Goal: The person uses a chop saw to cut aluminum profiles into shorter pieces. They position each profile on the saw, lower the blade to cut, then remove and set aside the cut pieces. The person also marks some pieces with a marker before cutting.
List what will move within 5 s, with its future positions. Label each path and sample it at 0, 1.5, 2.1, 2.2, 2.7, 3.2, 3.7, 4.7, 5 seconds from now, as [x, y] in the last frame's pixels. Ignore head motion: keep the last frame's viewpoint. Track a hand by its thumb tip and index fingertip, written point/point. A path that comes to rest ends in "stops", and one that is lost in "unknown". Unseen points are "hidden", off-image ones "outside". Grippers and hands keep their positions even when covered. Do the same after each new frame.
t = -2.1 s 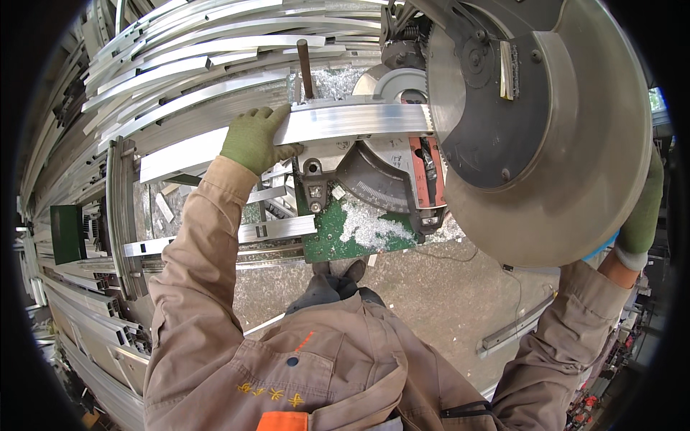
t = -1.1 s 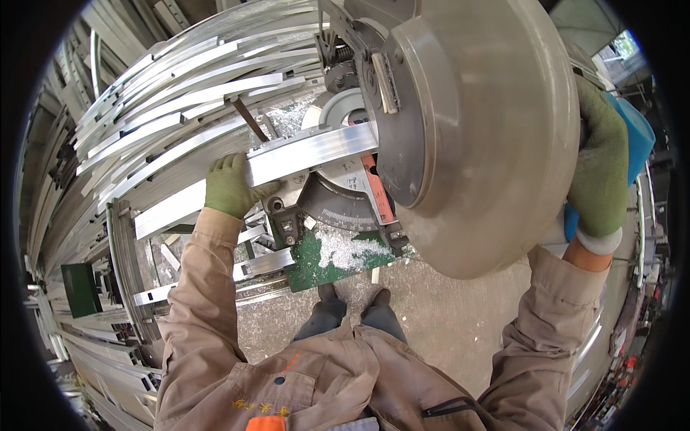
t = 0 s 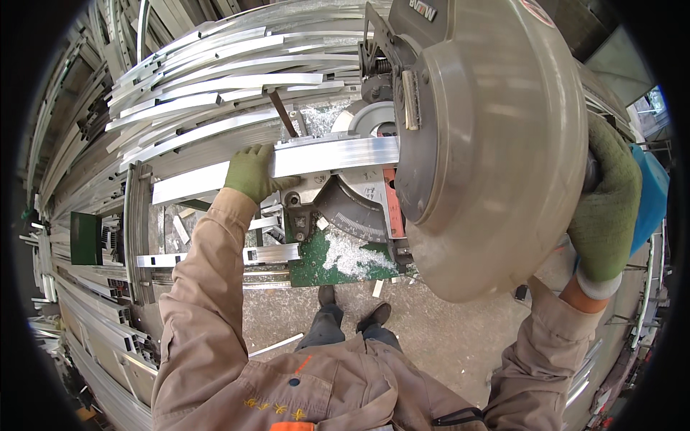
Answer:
chop saw head with blade guard: [480, 145] [490, 129] [496, 108] [494, 116] [485, 127] [482, 128] [478, 137] [470, 162] [466, 172]
right hand: [545, 166]/[562, 106] [554, 148]/[563, 99] [566, 107]/[569, 58] [562, 125]/[569, 77] [547, 146]/[557, 93] [547, 157]/[554, 113] [540, 172]/[551, 136] [517, 221]/[527, 196] [508, 230]/[521, 202]

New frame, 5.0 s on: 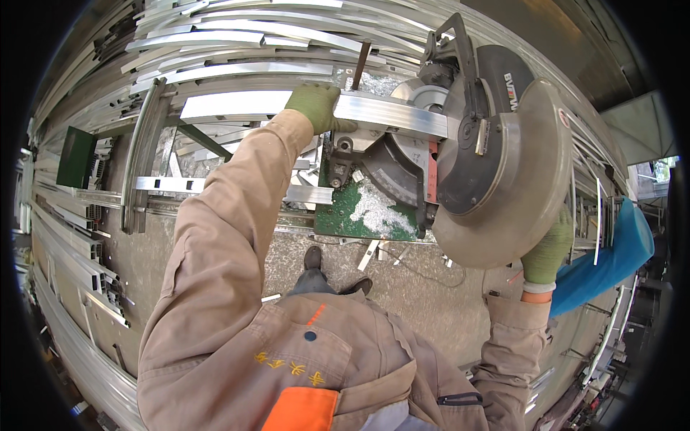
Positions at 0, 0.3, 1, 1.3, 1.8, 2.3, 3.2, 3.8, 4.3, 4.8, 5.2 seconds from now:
chop saw head with blade guard: [502, 162] [506, 161] [518, 73] [514, 67] [505, 126] stops
wide ribbed aluminum profile with square holes: [313, 106] [316, 105] [291, 158] [289, 209] [349, 281] [410, 336] [362, 355] [372, 367] [411, 388] [407, 383] [402, 362]
left hand: [354, 130]/[330, 95] [356, 129]/[333, 93] [292, 180]/[270, 164] [291, 229]/[276, 214] [340, 315]/[342, 287] [380, 349]/[376, 319] [339, 360]/[340, 347] [347, 370]/[347, 356] [392, 388]/[387, 372] [384, 396]/[370, 380] [386, 373]/[373, 349]

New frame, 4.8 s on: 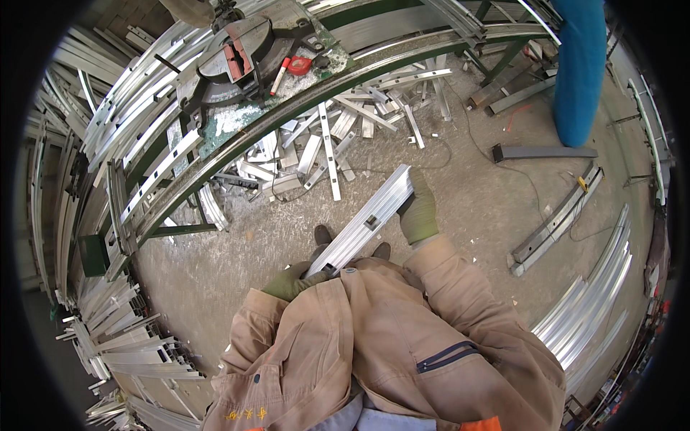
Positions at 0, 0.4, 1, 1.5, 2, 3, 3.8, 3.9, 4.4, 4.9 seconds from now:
wide ribbed aluminum profile with square holes: [345, 246] [313, 218] [338, 153] [345, 175] [368, 177] [396, 184] [294, 225] [281, 230] [251, 260] [199, 301]
narrow aluminum profile with square holes: [157, 175] [157, 175] [157, 175] [157, 175] [157, 175] [157, 175] [157, 175] [157, 175] [157, 175] [178, 246]
left hand: [326, 274]/[321, 268] [313, 243]/[287, 223] [357, 199]/[344, 171] [242, 212]/[202, 202] [256, 211]/[244, 202] [274, 238]/[262, 235] [293, 265]/[284, 257] [281, 268]/[278, 264] [266, 292]/[263, 300] [174, 319]/[176, 290]
right hand: [413, 169]/[397, 170] [420, 154]/[400, 150] [469, 133]/[455, 130] [488, 146]/[474, 140] [508, 150]/[484, 138] [457, 154]/[448, 151] [324, 179]/[333, 181] [314, 177]/[326, 177] [177, 161]/[173, 141] [225, 229]/[225, 216]

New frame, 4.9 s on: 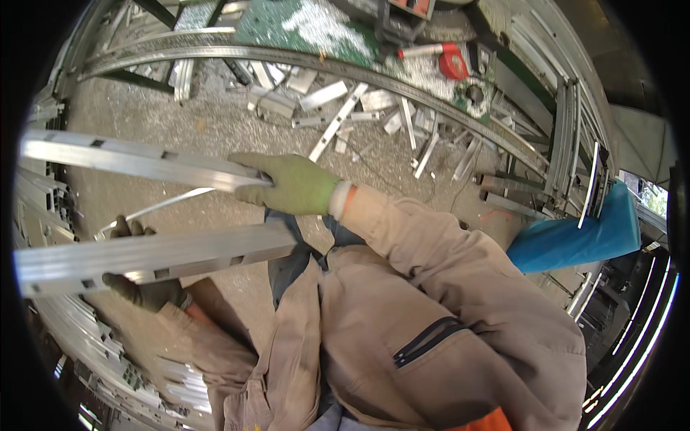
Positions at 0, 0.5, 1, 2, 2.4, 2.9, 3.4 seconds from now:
wide ribbed aluminum profile with square holes: [146, 259] [227, 263] [273, 279] [304, 261] [287, 270] [189, 338] [306, 430]
narrow aluminum profile with square holes: [146, 164] [240, 240] [272, 265] [303, 250] [287, 252] [178, 280] [286, 392]
narrow aluminum profile with square holes: [337, 122] [337, 122] [337, 122] [367, 149] [295, 233] [212, 339] [297, 427]
left hand: [106, 278]/[115, 225] [218, 270]/[224, 237] [265, 281]/[271, 258] [296, 261]/[311, 248] [282, 280]/[291, 250] [221, 365]/[213, 305] [320, 382]/[352, 373]
right hand: [242, 197]/[241, 158] [329, 301]/[310, 247] [344, 298]/[321, 277] [371, 167]/[377, 166] [393, 278]/[390, 251] [359, 358]/[342, 304] [380, 351]/[351, 362]

